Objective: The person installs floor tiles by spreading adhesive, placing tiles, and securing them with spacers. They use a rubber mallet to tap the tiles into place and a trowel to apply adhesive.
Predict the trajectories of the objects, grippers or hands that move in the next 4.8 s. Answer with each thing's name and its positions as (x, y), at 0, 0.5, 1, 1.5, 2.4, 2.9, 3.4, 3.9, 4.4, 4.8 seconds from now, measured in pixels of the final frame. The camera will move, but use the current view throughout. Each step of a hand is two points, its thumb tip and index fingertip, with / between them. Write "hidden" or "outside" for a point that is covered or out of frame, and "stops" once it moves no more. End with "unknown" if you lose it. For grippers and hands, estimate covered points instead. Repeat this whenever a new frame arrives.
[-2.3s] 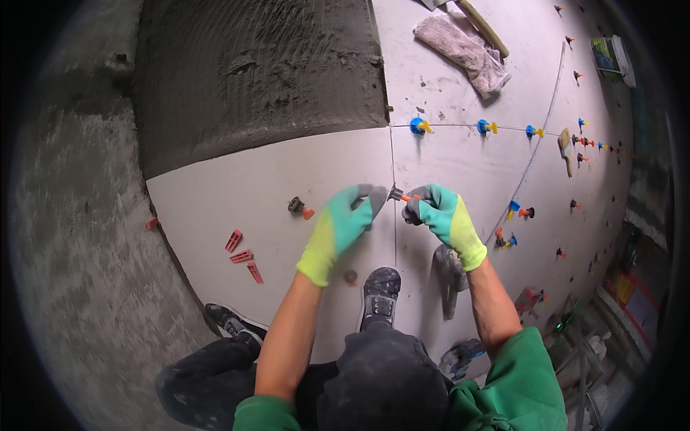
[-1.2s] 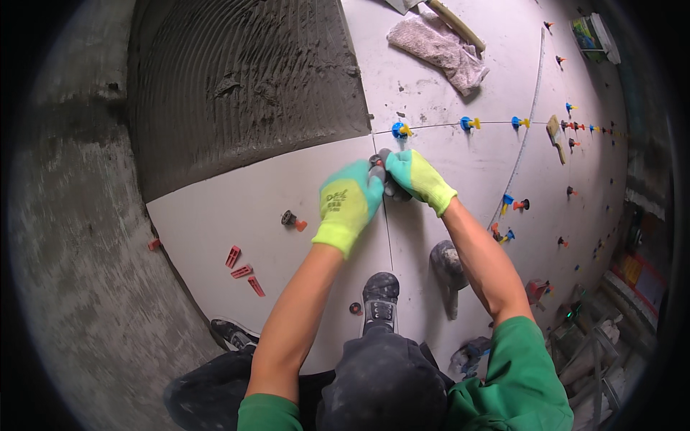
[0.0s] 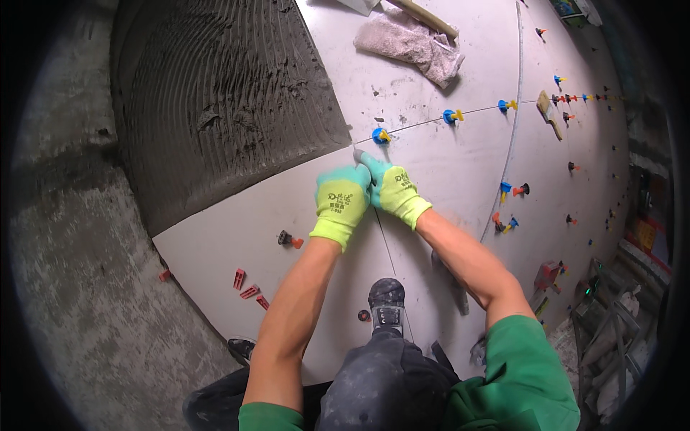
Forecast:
black and orange tile leveler: (289, 239) (289, 239) (289, 239) (289, 239) (289, 239) (289, 239) (369, 264) (416, 277) (409, 267) (401, 271)
left hand: (362, 182)/(360, 180) (365, 179)/(358, 184) (371, 179)/(363, 184) (366, 183)/(363, 187) (372, 180)/(365, 184) (289, 207)/(277, 214) (364, 257)/(362, 252) (369, 238)/(384, 213) (370, 254)/(385, 230) (376, 271)/(393, 254)
right hand: (366, 180)/(356, 151) (366, 176)/(369, 171) (367, 173)/(374, 174) (363, 177)/(374, 177) (363, 181)/(374, 181) (367, 189)/(374, 186) (378, 271)/(376, 272) (420, 285)/(414, 290) (419, 274)/(420, 281) (412, 279)/(419, 286)

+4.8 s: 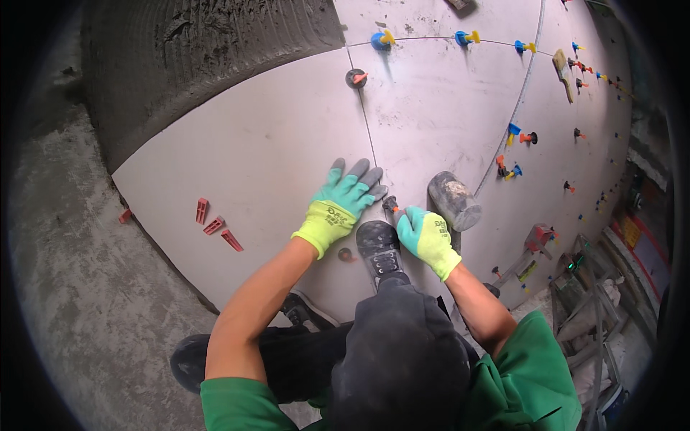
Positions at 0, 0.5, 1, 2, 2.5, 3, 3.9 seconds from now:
left hand: (362, 203)/(383, 184) (356, 203)/(357, 184) (390, 213)/(379, 221) (384, 216)/(379, 216) (391, 214)/(381, 210) stops
right hand: (404, 216)/(410, 225) (386, 210)/(390, 218) (387, 194)/(384, 214) (383, 192)/(374, 204) (387, 193)/(375, 199) (387, 189)/(378, 195) (389, 193)/(384, 201)

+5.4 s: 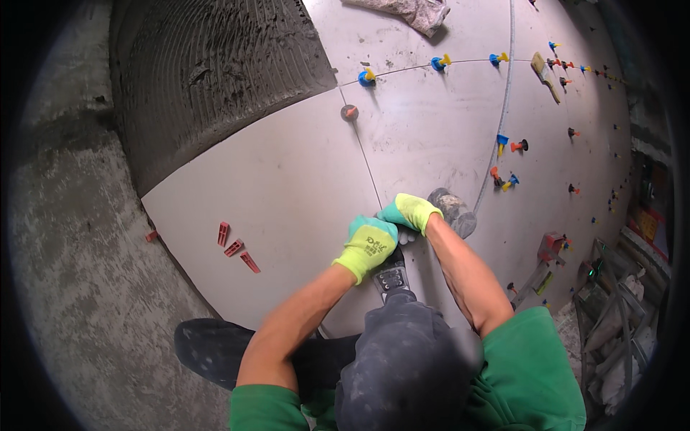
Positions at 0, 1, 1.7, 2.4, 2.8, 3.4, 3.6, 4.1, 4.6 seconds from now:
black and orange tile leveler: hidden hidden hidden (354, 293) (354, 293) (390, 283) (398, 278) (406, 260) (400, 253)
left hand: (387, 238)/(383, 239) (394, 232)/(387, 235) (392, 222)/(384, 229) (314, 198)/(298, 211) (302, 191)/(287, 203) (378, 274)/(370, 283) (378, 265)/(377, 273) (401, 240)/(386, 244) (397, 229)/(392, 230)
right hand: (380, 218)/(389, 229) (384, 225)/(377, 223) (394, 208)/(388, 222) (459, 273)/(452, 282) (374, 297)/(382, 293) (370, 281)/(375, 275) (385, 297)/(385, 294) (407, 327)/(397, 327) (406, 311)/(396, 309)

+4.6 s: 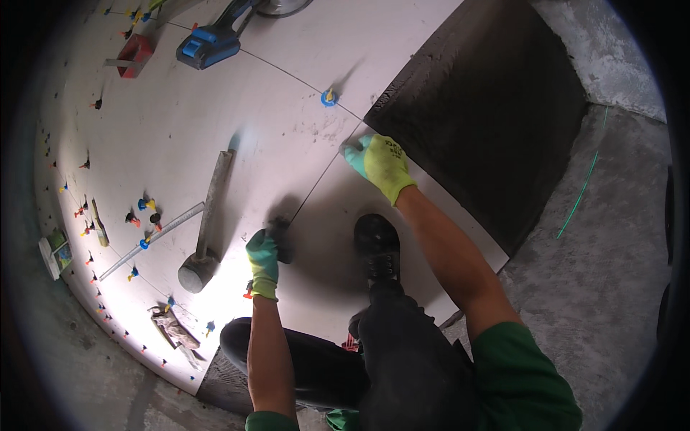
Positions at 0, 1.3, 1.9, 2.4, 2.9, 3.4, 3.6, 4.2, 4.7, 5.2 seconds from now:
black and orange tile leveler: (277, 226) (350, 139) (356, 143) (357, 136) hidden hidden hidden hidden (357, 139) hidden
left hand: (266, 233)/(272, 233) (336, 146)/(329, 150) (340, 146)/(336, 147) (339, 148)/(338, 144) (335, 144)/(334, 145) (341, 145)/(339, 144) (334, 146)/(336, 141) (332, 144)/(336, 138) (335, 145)/(338, 141) (339, 145)/(343, 135)
right hand: (348, 142)/(360, 144) (397, 164)/(377, 182) (347, 151)/(350, 150) (347, 149)/(358, 148) (341, 141)/(347, 142) (349, 137)/(347, 135) (352, 134)/(351, 132) (349, 139)/(354, 138) (352, 143)/(352, 141) (346, 138)/(353, 137)

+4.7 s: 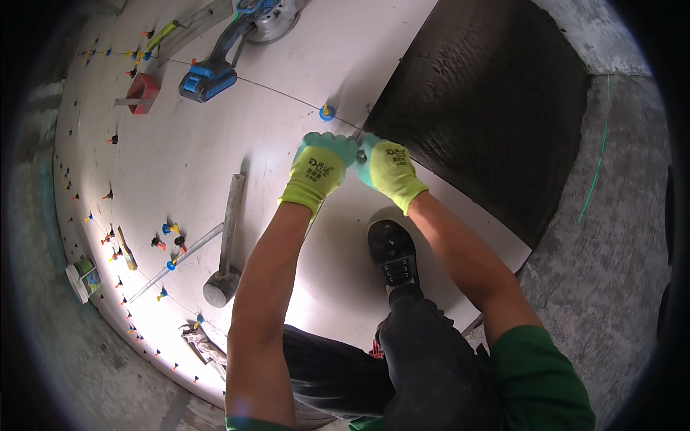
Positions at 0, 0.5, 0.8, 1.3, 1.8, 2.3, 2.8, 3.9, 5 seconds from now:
black and orange tile leveler: (180, 244) (180, 244) (180, 244) (180, 244) (180, 244) (180, 244) (180, 244) (366, 246) (327, 223)
left hand: (341, 157)/(344, 153) (345, 156)/(348, 147) (347, 155)/(348, 147) (347, 157)/(345, 158) (363, 154)/(363, 152) (177, 232)/(155, 222) (167, 235)/(164, 227) (316, 254)/(300, 249) (306, 259)/(312, 267)
right hand: (358, 153)/(358, 151) (351, 150)/(358, 147) (348, 149)/(355, 150) (365, 149)/(366, 141) (379, 143)/(372, 138) (407, 166)/(394, 155) (389, 193)/(381, 181) (367, 246)/(360, 245) (313, 237)/(316, 237)

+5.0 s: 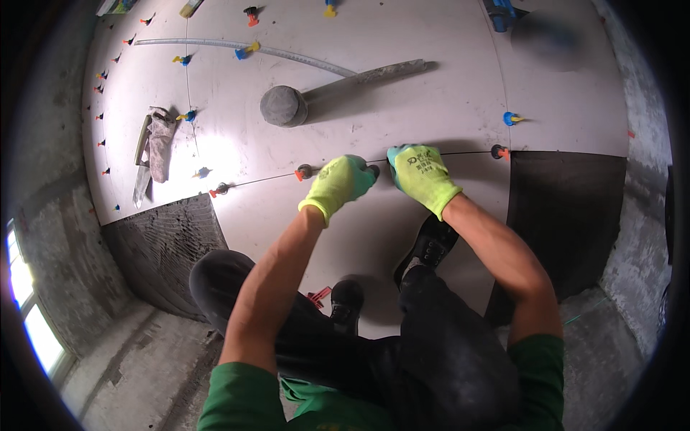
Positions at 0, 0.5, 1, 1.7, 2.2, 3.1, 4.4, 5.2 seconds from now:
left hand: (372, 170)/(360, 181) (390, 157)/(396, 175) (388, 165)/(394, 178) (393, 162)/(399, 175) (394, 164)/(402, 175) (397, 168)/(394, 170) (400, 159)/(398, 182) (400, 160)/(398, 181)

